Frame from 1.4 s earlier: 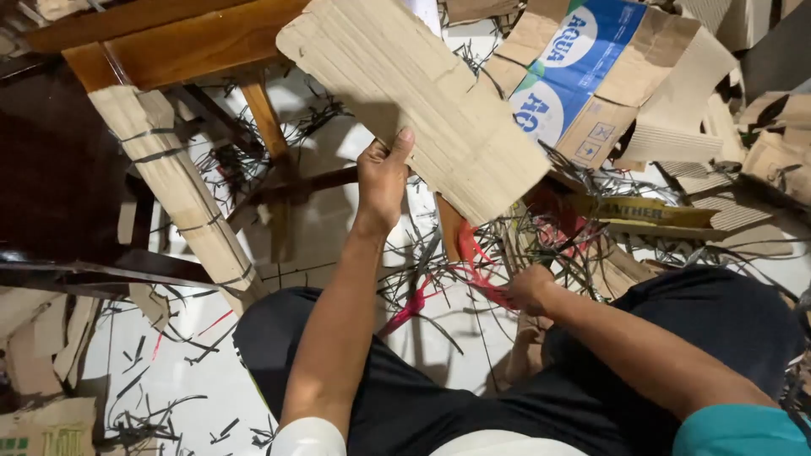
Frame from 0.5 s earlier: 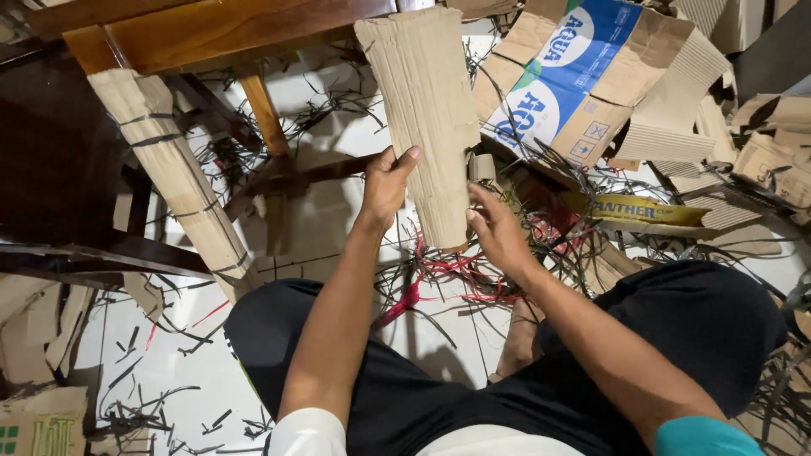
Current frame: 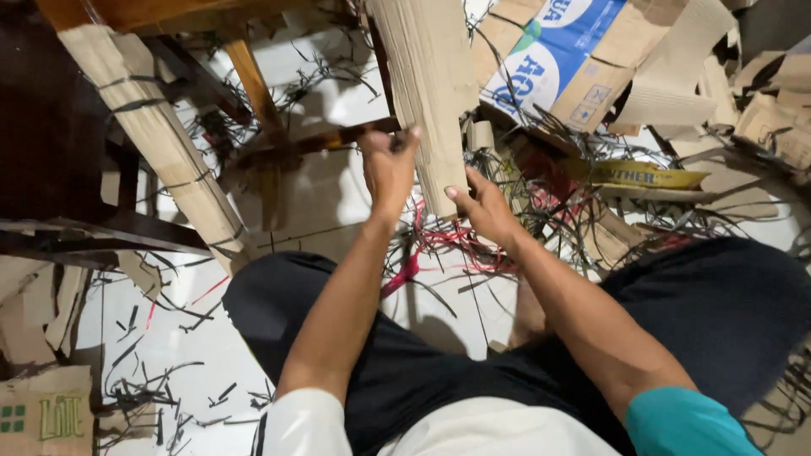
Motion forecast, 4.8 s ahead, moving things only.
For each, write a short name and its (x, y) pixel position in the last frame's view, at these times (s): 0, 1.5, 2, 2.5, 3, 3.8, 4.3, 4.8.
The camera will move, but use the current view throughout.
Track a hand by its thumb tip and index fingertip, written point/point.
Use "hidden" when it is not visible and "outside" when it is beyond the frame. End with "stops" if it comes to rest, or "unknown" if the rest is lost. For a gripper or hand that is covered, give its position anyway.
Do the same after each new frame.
thin black tying strip: hidden hidden hidden (512, 198) (475, 184) stops
left hand: (429, 136)/(398, 146) (433, 192)/(452, 201) (436, 183)/(459, 189) (436, 191)/(458, 198) (434, 191)/(447, 191) (434, 192)/(441, 184) (437, 194)/(443, 180) (437, 197)/(440, 176)
right hand: (458, 187)/(460, 164) (459, 193)/(456, 177) (457, 215)/(452, 224) (559, 175)/(546, 175) (469, 184)/(461, 180) (463, 184)/(451, 188) stops

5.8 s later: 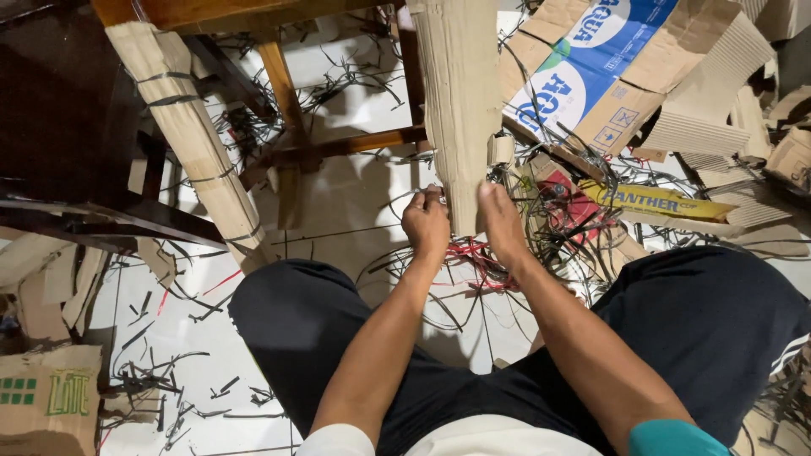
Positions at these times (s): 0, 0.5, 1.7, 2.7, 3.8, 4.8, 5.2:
thin black tying strip: (438, 194) (455, 202) (467, 201) (475, 201) (477, 198) (471, 198) (478, 200)
left hand: (435, 190)/(445, 202) (454, 203)/(460, 221) (462, 221)/(485, 208) (470, 198)/(472, 202) (476, 200)/(465, 200) (451, 198)/(454, 197) (479, 217)/(484, 211)
right hand: (481, 184)/(475, 188) (460, 221)/(480, 192) (463, 201)/(460, 203) (482, 211)/(477, 190) (484, 196)/(486, 202) (495, 192)/(493, 204) (510, 186)/(510, 195)

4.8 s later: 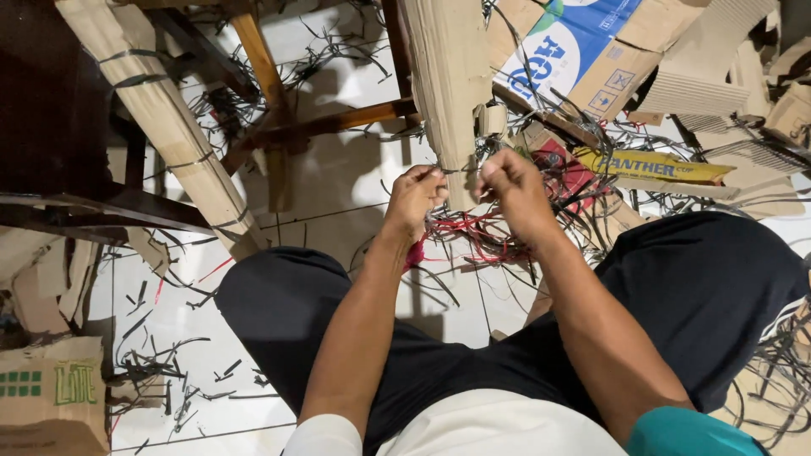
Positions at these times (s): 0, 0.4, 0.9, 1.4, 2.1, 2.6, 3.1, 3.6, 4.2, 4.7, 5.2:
thin black tying strip: (460, 171) (467, 173) (467, 176) (466, 169) (454, 190) (462, 168) (468, 167) (457, 178) (457, 174) (444, 180) (441, 181)
left hand: (439, 172)/(443, 171) (468, 190)/(473, 184) (477, 204)/(476, 198) (466, 189)/(469, 184) (452, 192)/(454, 189) (450, 168)/(443, 192) (447, 173)/(437, 193) (451, 184)/(442, 193) (439, 175)/(429, 180) (440, 194)/(442, 185) (440, 191)/(442, 193)
right hand: (483, 164)/(482, 177) (500, 157)/(500, 167) (497, 152)/(494, 161) (502, 140)/(500, 151) (456, 182)/(455, 185) (503, 147)/(502, 147) (509, 146)/(507, 150) (471, 172)/(463, 186) (483, 165)/(483, 172) (452, 183)/(456, 192) (455, 189)/(455, 194)

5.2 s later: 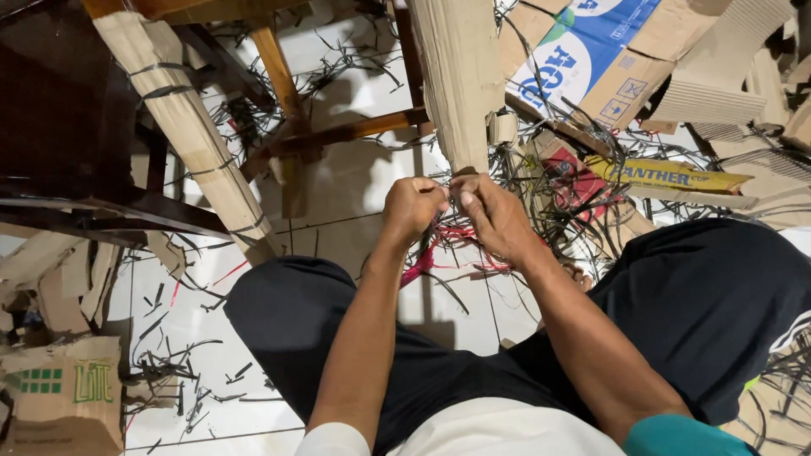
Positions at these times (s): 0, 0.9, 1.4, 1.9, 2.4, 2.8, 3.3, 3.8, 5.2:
cutter with red-wrapped handle: (418, 266) (418, 266) (418, 266) (418, 266) (418, 266) (418, 266) (418, 266) (402, 275) (442, 238)
left hand: (449, 197)/(451, 200) (448, 194)/(441, 173) (453, 193)/(442, 173) (449, 191)/(438, 169) (451, 190)/(450, 191) (448, 187)/(449, 188) (416, 204)/(418, 202) (372, 211)/(374, 210) (422, 196)/(425, 195)
right hand: (465, 196)/(464, 200) (465, 194)/(468, 184) (465, 195)/(473, 175) (461, 196)/(466, 188) (491, 175)/(491, 182) (497, 165)/(494, 173) (466, 192)/(471, 199) (409, 257)/(412, 256) (434, 236)/(434, 241)

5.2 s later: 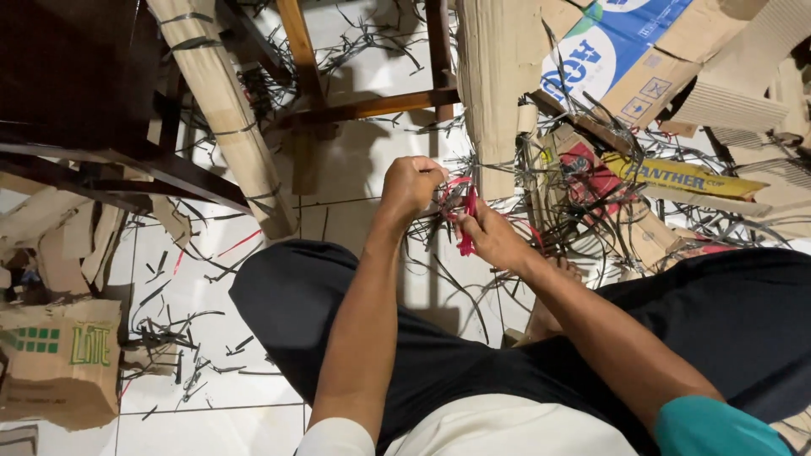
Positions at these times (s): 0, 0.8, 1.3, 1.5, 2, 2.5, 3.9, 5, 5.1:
creased plain cardboard sheet: (499, 73) (499, 73) (499, 73) (521, 34) (524, 25) (513, 40) (505, 49) (507, 72) (508, 80)
thin black tying strip: hidden (479, 119) (520, 106) (519, 11) (545, 4) (543, 11) outside outside outside
cutter with red-wrapped handle: (465, 218) (472, 292) stops
left hand: (447, 175)/(449, 175) (476, 138)/(474, 138) (506, 94)/(494, 82) (512, 45)/(478, 19) outside outside/(521, 12) (444, 18)/outside outside outside
right hand: (457, 215)/(455, 222) (468, 260)/(460, 260) (541, 127)/(519, 130) (539, 66)/(531, 41) (532, 23)/(519, 30) (528, 34)/(519, 64) outside outside (499, 1)/outside

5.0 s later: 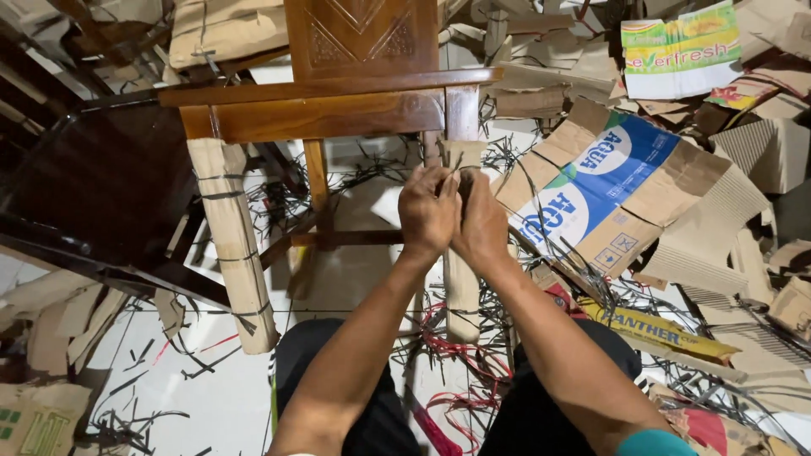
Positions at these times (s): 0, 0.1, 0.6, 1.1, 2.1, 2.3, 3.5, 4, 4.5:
thin black tying strip: (454, 167) (452, 165) (456, 165) (460, 177) (461, 187) (466, 184) (462, 163) (458, 168) (441, 176)
left hand: (453, 174)/(455, 178) (454, 174)/(459, 181) (455, 177)/(459, 177) (458, 181)/(461, 181) (458, 190)/(455, 195) (457, 193)/(464, 186) (453, 172)/(458, 164) (440, 175)/(437, 165) (439, 179)/(444, 179)
right hand: (453, 195)/(461, 176) (452, 200)/(456, 182) (443, 220)/(445, 208) (466, 169)/(465, 176) (469, 176)/(473, 187) (469, 189)/(468, 200) (471, 172)/(471, 146) (481, 162)/(481, 178) (447, 174)/(446, 184)

